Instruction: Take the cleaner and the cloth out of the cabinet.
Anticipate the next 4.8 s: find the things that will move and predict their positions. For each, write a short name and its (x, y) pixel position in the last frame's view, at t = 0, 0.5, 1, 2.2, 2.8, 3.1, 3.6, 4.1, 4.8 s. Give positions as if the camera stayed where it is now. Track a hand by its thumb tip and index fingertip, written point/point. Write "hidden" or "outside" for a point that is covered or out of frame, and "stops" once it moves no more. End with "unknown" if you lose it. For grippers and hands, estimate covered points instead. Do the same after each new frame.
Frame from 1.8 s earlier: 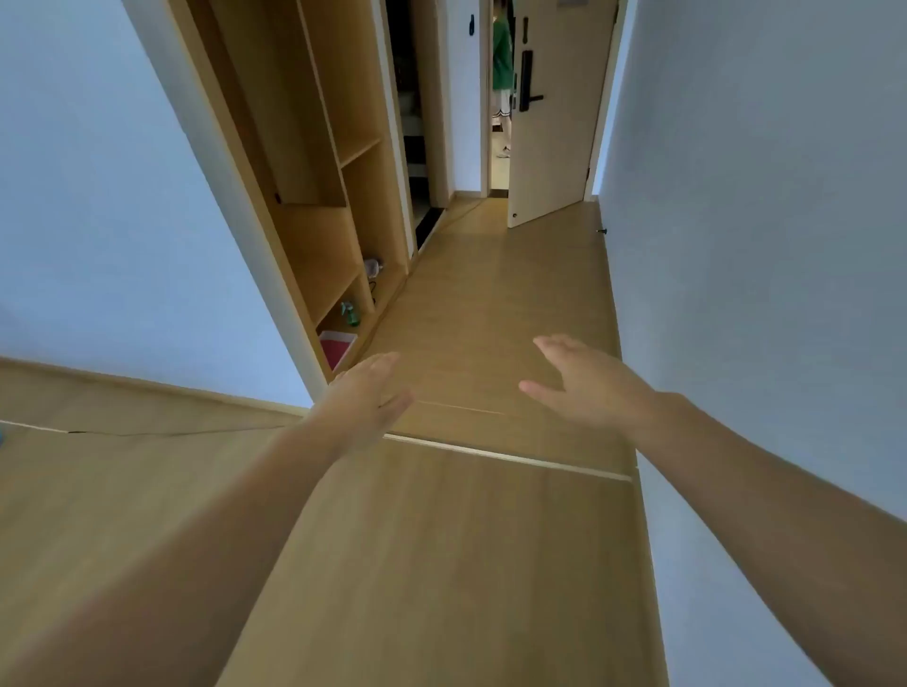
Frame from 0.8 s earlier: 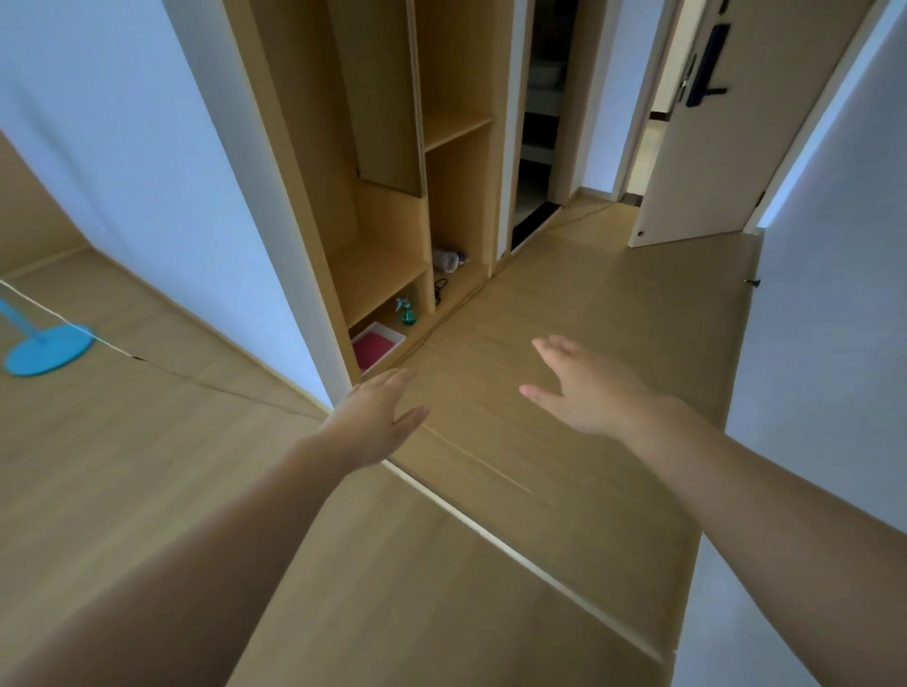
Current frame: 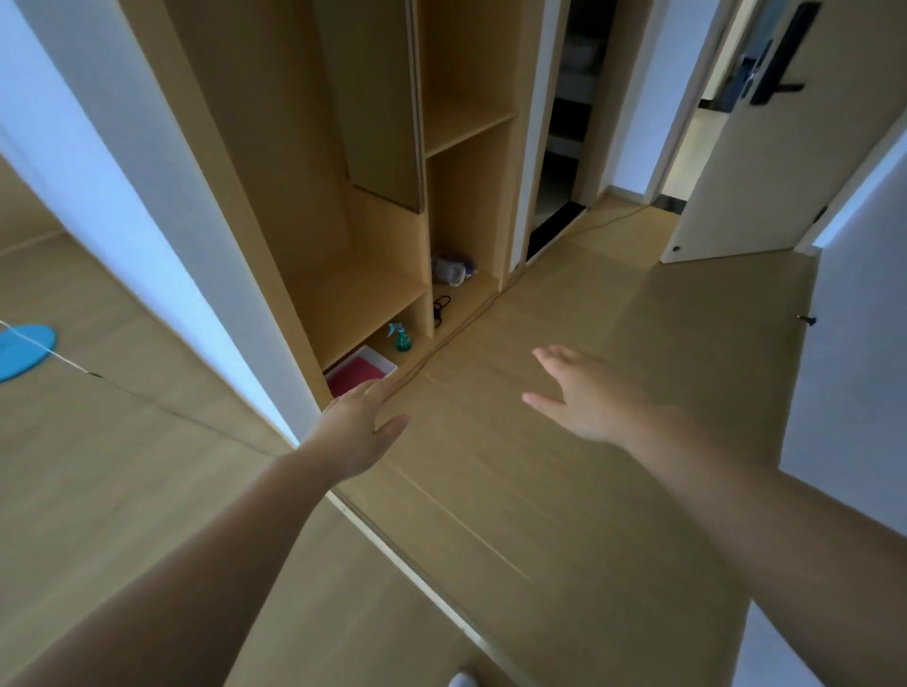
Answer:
left hand: (408, 415)/(394, 378) (445, 331)/(422, 311) (473, 279)/(443, 265) (351, 195)/(328, 188) (337, 213)/(318, 210) (353, 257)/(340, 258) (379, 349)/(372, 348) (382, 354)/(378, 351) (387, 366)/(381, 353)
right hand: (522, 390)/(535, 341) (532, 289)/(528, 255) (532, 238)/(517, 216) (376, 163)/(361, 150) (359, 187)/(343, 179) (367, 231)/(354, 228) (394, 332)/(388, 331) (400, 343)/(392, 341) (398, 329)/(394, 321)

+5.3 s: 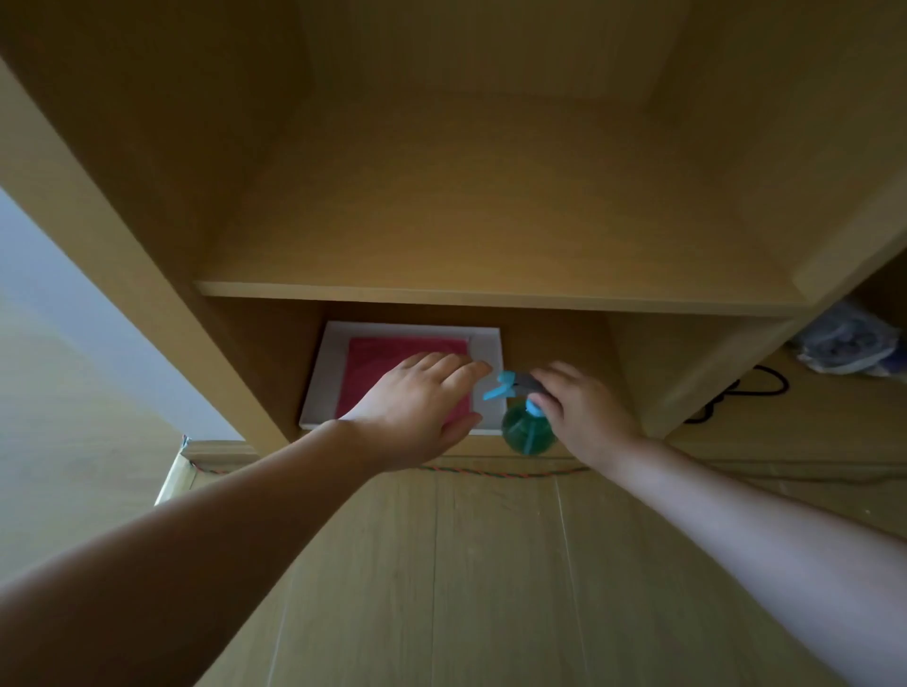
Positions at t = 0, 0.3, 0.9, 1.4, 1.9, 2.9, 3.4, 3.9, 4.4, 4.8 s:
teal spray bottle: (529, 419) (470, 445) (407, 453) (336, 466) (307, 459) (413, 485) (500, 378) hidden hidden hidden
pink cloth: (394, 357) (394, 357) (394, 357) (394, 357) (382, 374) (385, 416) (477, 232) hidden hidden hidden
left hand: (476, 412)/(482, 362) (473, 412)/(460, 387) (409, 417)/(392, 409) (347, 429)/(335, 418) (321, 425)/(314, 417) (420, 453)/(435, 429) (483, 325)/(479, 306) unknown
right hand: (534, 386)/(525, 367) (474, 416)/(464, 404) (425, 413)/(420, 393) (416, 399)/(403, 372) (414, 387)/(403, 364) (443, 391)/(422, 383) (542, 244)/(534, 236) unknown

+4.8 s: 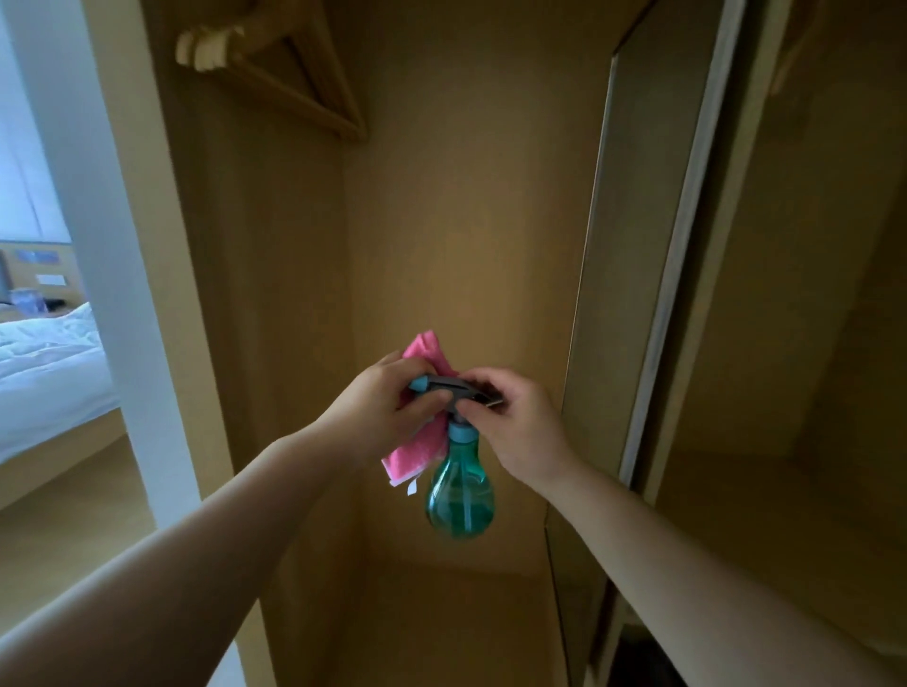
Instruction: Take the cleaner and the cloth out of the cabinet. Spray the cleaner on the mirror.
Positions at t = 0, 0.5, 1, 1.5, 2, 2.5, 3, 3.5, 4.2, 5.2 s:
teal spray bottle: (461, 475) (449, 469) (487, 475) (505, 492) (530, 530) (604, 563) (698, 583) (723, 571) (748, 544) outside
pink cloth: (422, 425) (411, 412) (448, 420) (464, 435) (487, 462) (580, 486) (697, 521) (728, 510) (763, 451) (706, 297)
tall framed mirror: (631, 312) (623, 343) (621, 343) (659, 364) (703, 368) (693, 365) (663, 367) (668, 361) (703, 353) (703, 353)
left hand: (447, 393)/(447, 390) (450, 377)/(449, 378) (482, 376)/(478, 381) (506, 382)/(500, 391) (543, 407)/(542, 409) (614, 425)/(612, 423) (697, 440)/(685, 439) (719, 427)/(714, 428) (746, 406)/(781, 409) (693, 237)/(722, 233)
right hand: (456, 403)/(448, 382) (661, 356)/(693, 326) (641, 376)/(646, 360) (700, 432)/(702, 414) (832, 488)/(835, 473) outside/(904, 423) (885, 421)/(869, 411) outside/(897, 378) (741, 482)/(715, 438) outside

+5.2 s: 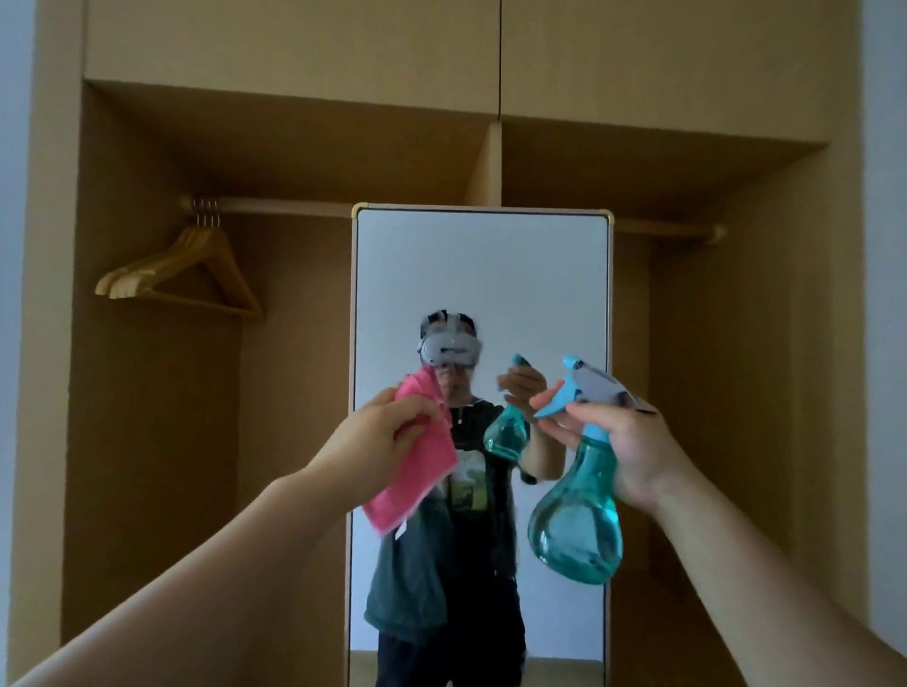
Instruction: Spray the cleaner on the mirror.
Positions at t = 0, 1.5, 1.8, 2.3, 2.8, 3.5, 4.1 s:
teal spray bottle: (581, 496) (643, 437) (618, 456) (565, 460) (516, 458) (482, 607) (525, 654)
pink cloth: (417, 456) (412, 462) (371, 496) (303, 502) (253, 522) (235, 605) (254, 631)
left hand: (422, 418)/(442, 414) (398, 414)/(433, 389) (364, 447)/(402, 420) (329, 484)/(336, 430) (292, 497)/(292, 445) (276, 573)/(277, 539) (292, 598)/(295, 562)
right hand: (565, 410)/(545, 396) (618, 370)/(598, 352) (587, 389)/(570, 370) (543, 381)/(526, 365) (498, 375)/(481, 376) (458, 515)/(436, 502) (497, 555)/(479, 540)

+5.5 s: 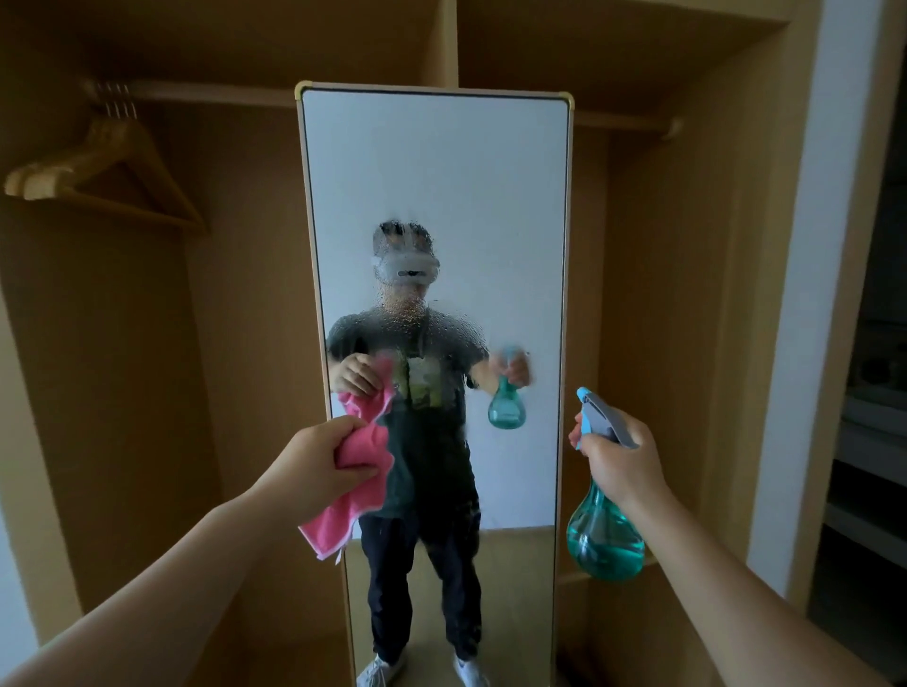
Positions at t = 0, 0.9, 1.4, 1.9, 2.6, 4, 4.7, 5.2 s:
teal spray bottle: (604, 513) (602, 593) (549, 592) (515, 594) (482, 622) outside outside outside
pink cloth: (353, 490) (356, 555) (314, 563) (270, 579) (232, 610) (258, 679) (335, 653) (358, 642)
left hand: (378, 472)/(377, 449) (378, 534)/(380, 509) (340, 539)/(339, 515) (297, 553)/(294, 524) (260, 579)/(259, 543) (280, 647)/(278, 629) (353, 622)/(352, 610) (376, 618)/(376, 603)
right hand: (579, 434)/(572, 422) (573, 514)/(568, 502) (518, 516)/(514, 494) (483, 519)/(472, 504) (447, 549)/(430, 535) (479, 627)/(463, 604) (565, 630)/(548, 607) (581, 628)/(566, 619)

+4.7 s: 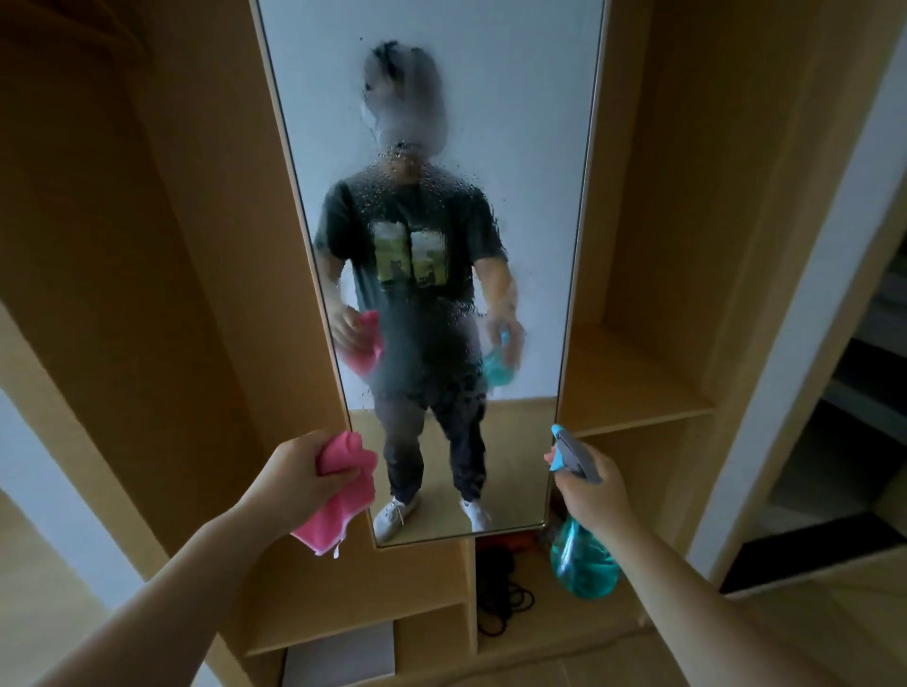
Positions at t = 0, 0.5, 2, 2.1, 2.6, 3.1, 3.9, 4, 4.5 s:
teal spray bottle: (582, 538) (598, 541) (603, 626) (595, 622) (539, 627) (498, 632) (507, 370) (511, 359) (546, 396)
pink cloth: (340, 494) (362, 486) (390, 538) (383, 540) (324, 566) (289, 582) (296, 402) (300, 387) (348, 359)
left hand: (356, 469)/(354, 459) (378, 466)/(377, 453) (404, 518)/(408, 502) (397, 520)/(398, 503) (342, 545)/(339, 527) (306, 558)/(305, 541) (316, 375)/(312, 371) (319, 356)/(315, 351) (370, 334)/(367, 321)
right hand: (563, 476)/(547, 457) (578, 475)/(564, 467) (563, 558)/(562, 551) (556, 555)/(548, 545) (496, 557)/(491, 553) (454, 576)/(439, 567) (478, 298)/(462, 281) (482, 283)/(464, 270) (519, 312)/(519, 305)

